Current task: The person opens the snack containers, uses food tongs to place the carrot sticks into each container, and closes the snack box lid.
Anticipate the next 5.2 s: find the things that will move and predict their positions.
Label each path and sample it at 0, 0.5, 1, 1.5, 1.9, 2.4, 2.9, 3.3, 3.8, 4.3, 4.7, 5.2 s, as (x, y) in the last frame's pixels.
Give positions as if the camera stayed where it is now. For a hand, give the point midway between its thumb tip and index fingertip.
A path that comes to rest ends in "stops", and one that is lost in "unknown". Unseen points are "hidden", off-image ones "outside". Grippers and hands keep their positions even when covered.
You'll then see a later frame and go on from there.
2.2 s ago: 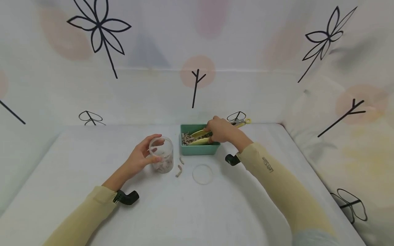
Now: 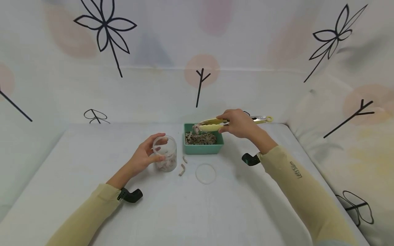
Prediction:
yellow food tongs: (227, 123) (225, 118) (202, 121) (195, 129) (194, 129) (193, 130) (193, 131) (215, 128) (226, 127) stops
bunch of beige crinkled strips: (196, 129) (191, 125) (167, 132) (159, 145) (160, 145) (161, 144) hidden hidden hidden hidden hidden hidden
right hand: (223, 125) (219, 120) (197, 127) (187, 137) (187, 138) (186, 137) (188, 137) (209, 131) (221, 132) (223, 135) (220, 135) (222, 132)

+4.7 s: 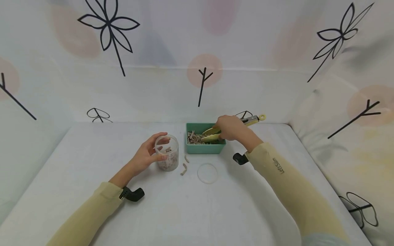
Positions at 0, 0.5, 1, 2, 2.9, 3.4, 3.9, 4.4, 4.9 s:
yellow food tongs: (228, 129) (230, 128) (231, 125) (229, 123) (202, 128) (199, 134) (200, 131) (222, 130) (227, 128)
bunch of beige crinkled strips: (203, 138) (202, 133) (202, 126) (199, 123) (168, 132) (164, 142) hidden hidden hidden
right hand: (222, 135) (224, 132) (225, 127) (225, 123) (196, 131) (191, 139) (195, 134) (217, 131) (221, 134)

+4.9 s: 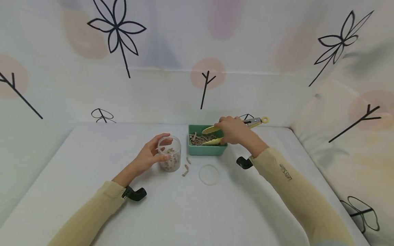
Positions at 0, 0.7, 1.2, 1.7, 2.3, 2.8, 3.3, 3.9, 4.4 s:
yellow food tongs: (229, 131) (223, 133) (219, 134) (224, 132) (229, 127) (225, 122) (201, 131) stops
bunch of beige crinkled strips: hidden hidden (193, 139) (196, 138) (200, 131) (192, 126) (167, 140) (166, 144) hidden
right hand: (223, 136) (217, 136) (216, 138) (220, 137) (224, 130) (220, 125) (196, 135) (192, 139) (195, 138)

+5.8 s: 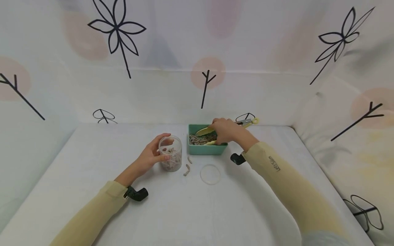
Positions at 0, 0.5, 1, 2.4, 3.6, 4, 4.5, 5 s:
yellow food tongs: (223, 132) (221, 134) (221, 133) (226, 122) (202, 128) (202, 128) (204, 127) (222, 124)
bunch of beige crinkled strips: hidden (192, 140) (192, 140) (195, 128) (167, 142) (167, 145) (169, 148) hidden
right hand: (217, 137) (214, 138) (215, 139) (222, 127) (195, 136) (195, 137) (197, 135) (216, 129)

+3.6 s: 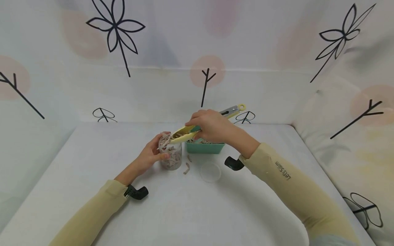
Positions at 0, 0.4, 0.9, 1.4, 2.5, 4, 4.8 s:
yellow food tongs: (202, 126) (202, 127) (204, 125) (222, 122) (216, 128) (210, 117) (201, 125)
bunch of beige crinkled strips: hidden hidden hidden hidden (190, 137) (175, 127) (169, 146)
right hand: (195, 135) (195, 135) (197, 134) (216, 127) (210, 134) (203, 125) (193, 133)

